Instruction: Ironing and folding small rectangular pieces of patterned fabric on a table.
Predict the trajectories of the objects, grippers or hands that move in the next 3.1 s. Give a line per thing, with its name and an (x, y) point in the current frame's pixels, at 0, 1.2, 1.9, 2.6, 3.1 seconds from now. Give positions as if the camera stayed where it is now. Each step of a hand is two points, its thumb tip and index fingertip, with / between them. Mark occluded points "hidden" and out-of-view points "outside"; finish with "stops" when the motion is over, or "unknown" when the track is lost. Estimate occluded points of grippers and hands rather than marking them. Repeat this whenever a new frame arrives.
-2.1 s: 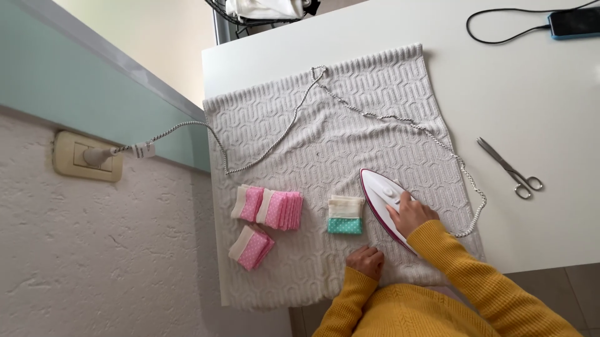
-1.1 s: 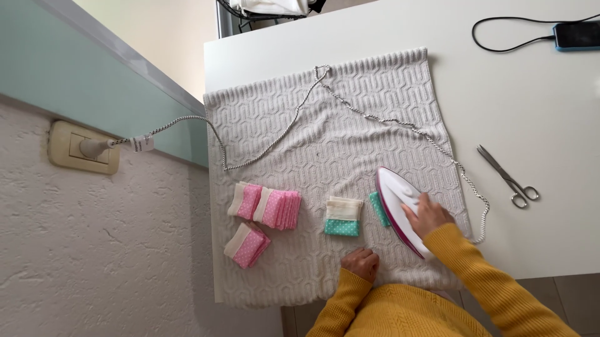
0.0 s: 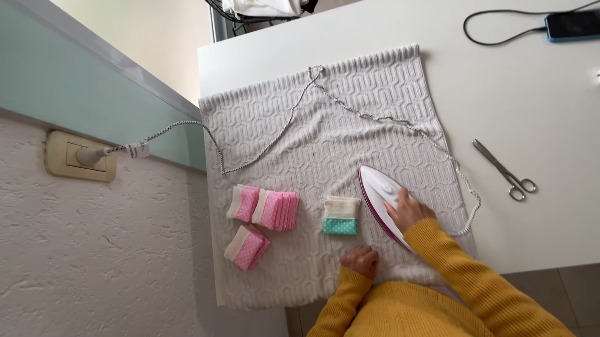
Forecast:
white and magenta iron: (388, 203) (388, 206) (391, 209) (397, 197) (401, 204)
right hand: (389, 202)/(404, 200) (389, 205)/(403, 201) (391, 210)/(405, 206) (400, 196)/(418, 195) (401, 200)/(419, 193)

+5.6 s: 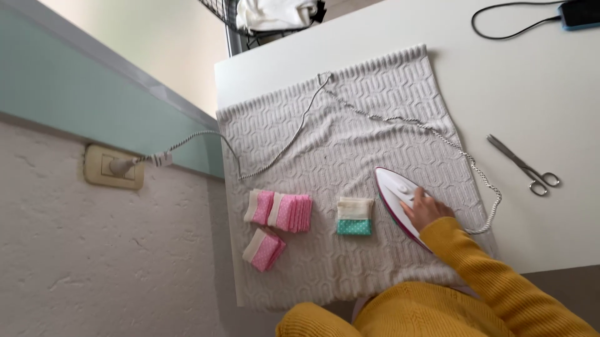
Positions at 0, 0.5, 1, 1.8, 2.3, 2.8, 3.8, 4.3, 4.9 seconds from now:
white and magenta iron: (405, 205) (418, 208) (407, 211) (443, 190) (439, 190) (440, 193) (406, 201) (394, 192) (397, 198)
teal and cream fabric piece: (389, 204) (389, 204) (392, 202) (397, 198) (396, 200) (382, 178) (389, 208) stops
right hand: (404, 203)/(420, 199) (420, 207)/(435, 201) (407, 213)/(421, 205) (444, 186)/(463, 184) (440, 188)/(458, 183) (440, 188)/(459, 183) (399, 197)/(414, 190) (391, 194)/(410, 188) (396, 199)/(414, 193)

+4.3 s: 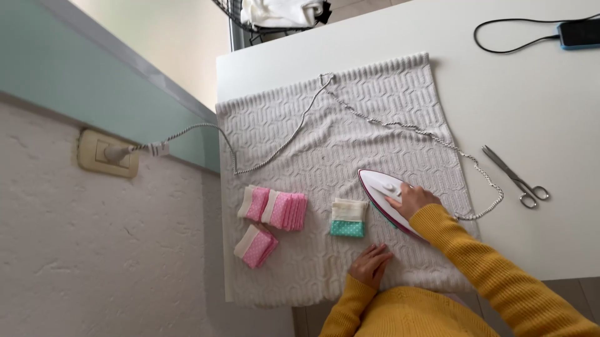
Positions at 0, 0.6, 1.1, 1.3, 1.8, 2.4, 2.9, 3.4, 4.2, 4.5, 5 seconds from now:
white and magenta iron: (391, 198) (393, 205) (400, 207) (394, 207) (394, 207) (395, 209) (405, 219) (407, 204) (397, 217) (401, 213) (414, 210)
left hand: (387, 261)/(389, 255) (386, 262)/(390, 255) (386, 260)/(389, 252) (386, 259)/(388, 253) (384, 260)/(388, 253) (385, 259)/(388, 253) (384, 260)/(388, 252) (382, 259)/(386, 252) (384, 261)/(388, 255) (384, 260)/(389, 252) (386, 247)/(388, 241)
right hand: (388, 200)/(407, 195) (393, 205)/(411, 201) (396, 210)/(412, 201) (391, 208)/(408, 203) (394, 211)/(411, 203) (393, 212)/(410, 208) (402, 218)/(419, 214) (407, 203)/(424, 202) (394, 214)/(412, 207) (399, 216)/(417, 211) (412, 209)/(428, 205)

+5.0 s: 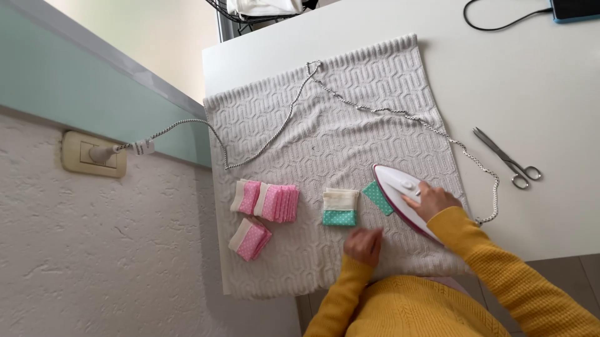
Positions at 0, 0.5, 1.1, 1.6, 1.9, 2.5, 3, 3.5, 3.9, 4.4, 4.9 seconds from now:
white and magenta iron: (406, 198) (423, 199) (431, 196) (434, 195) (434, 196) (448, 198) (433, 205) (424, 196) (415, 196) (414, 203) (413, 200)
teal and cream fabric piece: (379, 197) (385, 197) (367, 172) (355, 159) stops
teal and cream fabric piece: (340, 207) (340, 207) (340, 207) (345, 204) (345, 204) (372, 190) (399, 203) (403, 199) (397, 198) stops
left hand: (378, 236)/(381, 230) (380, 179)/(371, 175) (359, 154)/(355, 153) (343, 196)/(337, 188) (340, 198)/(333, 189) (360, 192)/(354, 187) (391, 226)/(378, 208) (398, 219)/(400, 201) (388, 217)/(389, 203) (376, 216)/(383, 205) (378, 220)/(384, 209)
right hand: (404, 197)/(421, 192) (420, 196)/(440, 194) (431, 194)/(452, 192) (432, 193)/(453, 192) (432, 193)/(453, 192) (446, 197)/(465, 190) (431, 206)/(447, 199) (423, 193)/(442, 187) (416, 194)/(433, 192) (413, 199)/(430, 192) (409, 194)/(428, 185)

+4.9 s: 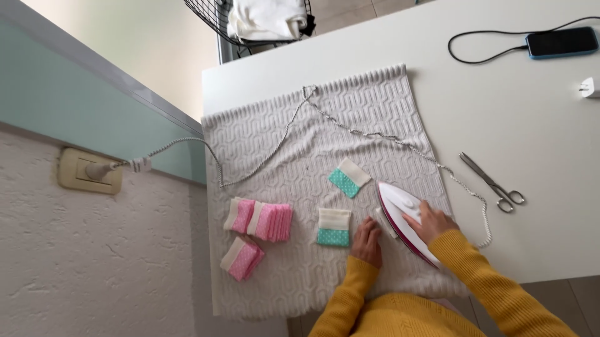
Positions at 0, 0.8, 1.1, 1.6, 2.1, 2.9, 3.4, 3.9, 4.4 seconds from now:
white and magenta iron: (407, 219) (404, 212) (410, 212) (416, 211) (420, 214) (417, 213) (444, 234) (402, 217) (404, 226)
left hand: (372, 238)/(378, 228) (374, 239)/(377, 224) (388, 243)/(388, 219) (389, 242)/(390, 220) (390, 244)/(390, 221) (390, 243)/(391, 221) (390, 243)/(391, 221) (374, 234)/(367, 216) (375, 234)/(368, 216)
right hand: (403, 212)/(421, 204) (404, 210)/(423, 207) (409, 209)/(429, 205) (418, 210)/(435, 204) (418, 207)/(434, 202) (415, 207)/(432, 200) (441, 232)/(456, 227) (403, 219)/(420, 213) (402, 223)/(416, 215)

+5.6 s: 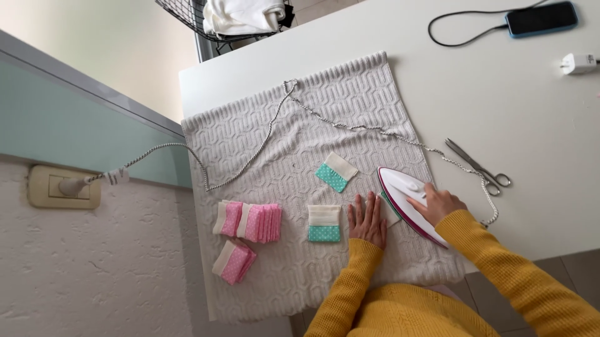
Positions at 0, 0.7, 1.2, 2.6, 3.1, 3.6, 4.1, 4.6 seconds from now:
white and magenta iron: (411, 202) (419, 197) (429, 185) (402, 202) (416, 210) (392, 213) (393, 216) (421, 188)
teal and cream fabric piece: (389, 209) (397, 205) (390, 186) (381, 210) stops
left hand: (383, 219)/(374, 195) (381, 200)/(369, 197) (371, 189)/(365, 183) (373, 221)/(373, 208) (372, 225)/(373, 212) (352, 226)/(354, 214) (355, 222)/(354, 210) (374, 204)/(364, 194)
right hand: (409, 197)/(424, 191) (422, 193)/(437, 187) (429, 181)/(450, 174) (400, 198)/(417, 189) (418, 209)/(431, 196) (389, 217)/(406, 204) (392, 216)/(408, 207) (419, 184)/(437, 175)

